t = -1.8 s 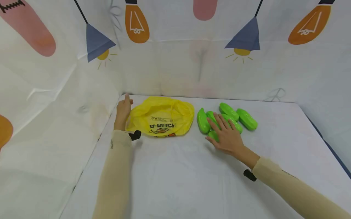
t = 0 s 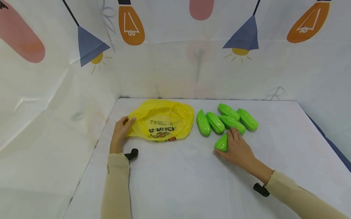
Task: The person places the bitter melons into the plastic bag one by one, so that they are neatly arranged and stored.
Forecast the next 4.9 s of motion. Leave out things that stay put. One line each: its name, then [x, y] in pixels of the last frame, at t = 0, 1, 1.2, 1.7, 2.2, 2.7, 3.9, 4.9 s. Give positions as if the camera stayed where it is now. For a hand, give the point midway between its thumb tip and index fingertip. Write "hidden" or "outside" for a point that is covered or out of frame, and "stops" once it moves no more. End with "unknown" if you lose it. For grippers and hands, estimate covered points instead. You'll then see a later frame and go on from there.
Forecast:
green bitter melon: [224, 142] [223, 142] [224, 142] [224, 131] [198, 118] [164, 121] [154, 125] [153, 126]
right hand: [224, 142] [225, 142] [225, 142] [224, 131] [197, 117] [160, 122] [149, 126] [149, 126]

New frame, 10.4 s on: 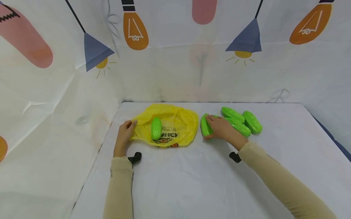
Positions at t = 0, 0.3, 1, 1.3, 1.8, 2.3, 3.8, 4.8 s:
green bitter melon: [207, 126] [207, 126] [196, 118] [177, 120] [165, 128] stops
right hand: [206, 128] [206, 127] [196, 120] [176, 122] [163, 130] [161, 131] [161, 131] [165, 127]

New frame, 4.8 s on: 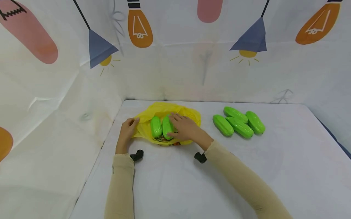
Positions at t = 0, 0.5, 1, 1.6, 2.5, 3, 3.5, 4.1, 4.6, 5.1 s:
green bitter melon: [223, 125] [223, 125] [221, 125] [223, 125] [222, 124] [211, 122] [204, 124] [183, 128] [180, 126] [180, 126]
right hand: [168, 126] [208, 122] [219, 128] [222, 128] [221, 126] [210, 124] [203, 127] [181, 131] [177, 128] [179, 127]

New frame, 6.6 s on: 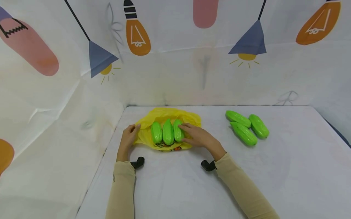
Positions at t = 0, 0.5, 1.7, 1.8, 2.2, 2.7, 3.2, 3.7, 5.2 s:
green bitter melon: [244, 134] [244, 134] [240, 134] [240, 134] [241, 135] [238, 136] [235, 138] [236, 137] [160, 127]
right hand: [180, 134] [190, 130] [242, 138] [241, 138] [244, 139] [241, 139] [235, 141] [236, 141] [159, 127]

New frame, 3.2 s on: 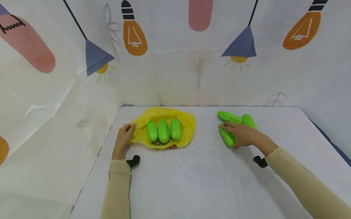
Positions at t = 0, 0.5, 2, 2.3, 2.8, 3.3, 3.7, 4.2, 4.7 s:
green bitter melon: [228, 136] [229, 135] [156, 125] [155, 126] [155, 128] [152, 132] [156, 132] stops
right hand: [228, 139] [229, 139] [154, 126] [154, 127] [153, 129] [151, 134] stops

